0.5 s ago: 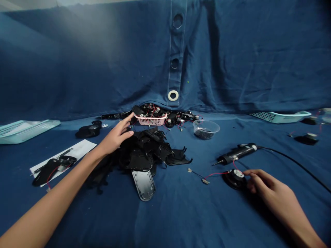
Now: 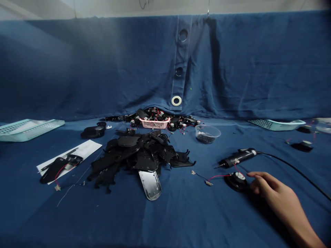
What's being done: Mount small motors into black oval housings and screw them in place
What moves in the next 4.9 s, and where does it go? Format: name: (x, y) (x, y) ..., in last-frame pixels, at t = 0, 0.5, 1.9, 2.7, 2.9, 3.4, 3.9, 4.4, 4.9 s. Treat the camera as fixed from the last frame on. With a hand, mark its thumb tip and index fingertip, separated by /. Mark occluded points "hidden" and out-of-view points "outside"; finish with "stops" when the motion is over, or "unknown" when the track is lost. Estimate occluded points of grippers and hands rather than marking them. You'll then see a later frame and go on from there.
black oval housing with prongs: (105, 163) (110, 165) (212, 182) (205, 170) (209, 179) (217, 184) (217, 182) (218, 177) (218, 177)
right hand: (255, 175)/(248, 175) (275, 150)/(267, 148) (251, 179)/(237, 161) (240, 171)/(240, 170) (251, 185)/(234, 170) (242, 182)/(231, 170) (257, 190)/(256, 188) (241, 140)/(236, 141) (203, 139)/(200, 134)

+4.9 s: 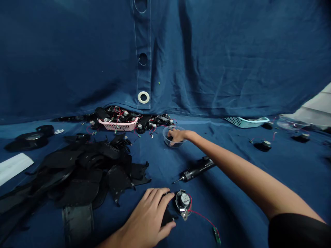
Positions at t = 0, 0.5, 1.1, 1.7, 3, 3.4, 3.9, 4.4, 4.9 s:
black oval housing with prongs: (161, 211) (161, 211) (161, 211) (169, 212) (172, 203) (173, 202) (174, 201) (172, 202) (174, 203)
left hand: (173, 223)/(175, 195) (176, 216)/(172, 191) (165, 210)/(168, 186) (176, 225)/(174, 207) (171, 219)/(177, 206) (171, 218)/(179, 208) (170, 218)/(180, 208) (160, 208)/(176, 206) (162, 209)/(177, 207)
right hand: (169, 144)/(168, 137) (170, 139)/(168, 137) (178, 177)/(170, 161) (188, 203)/(179, 194) (184, 204)/(180, 193) (185, 203)/(180, 195) (183, 217)/(176, 187) (182, 216)/(174, 188) (189, 206)/(183, 187)

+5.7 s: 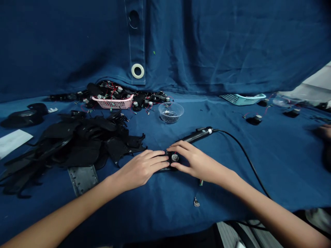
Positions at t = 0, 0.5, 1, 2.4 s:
left hand: (157, 167)/(170, 164) (157, 167)/(170, 164) (158, 167)/(169, 164) (170, 183)/(173, 172)
right hand: (175, 164)/(168, 152) (174, 163)/(170, 159) (175, 173)/(168, 153) (175, 167)/(173, 161)

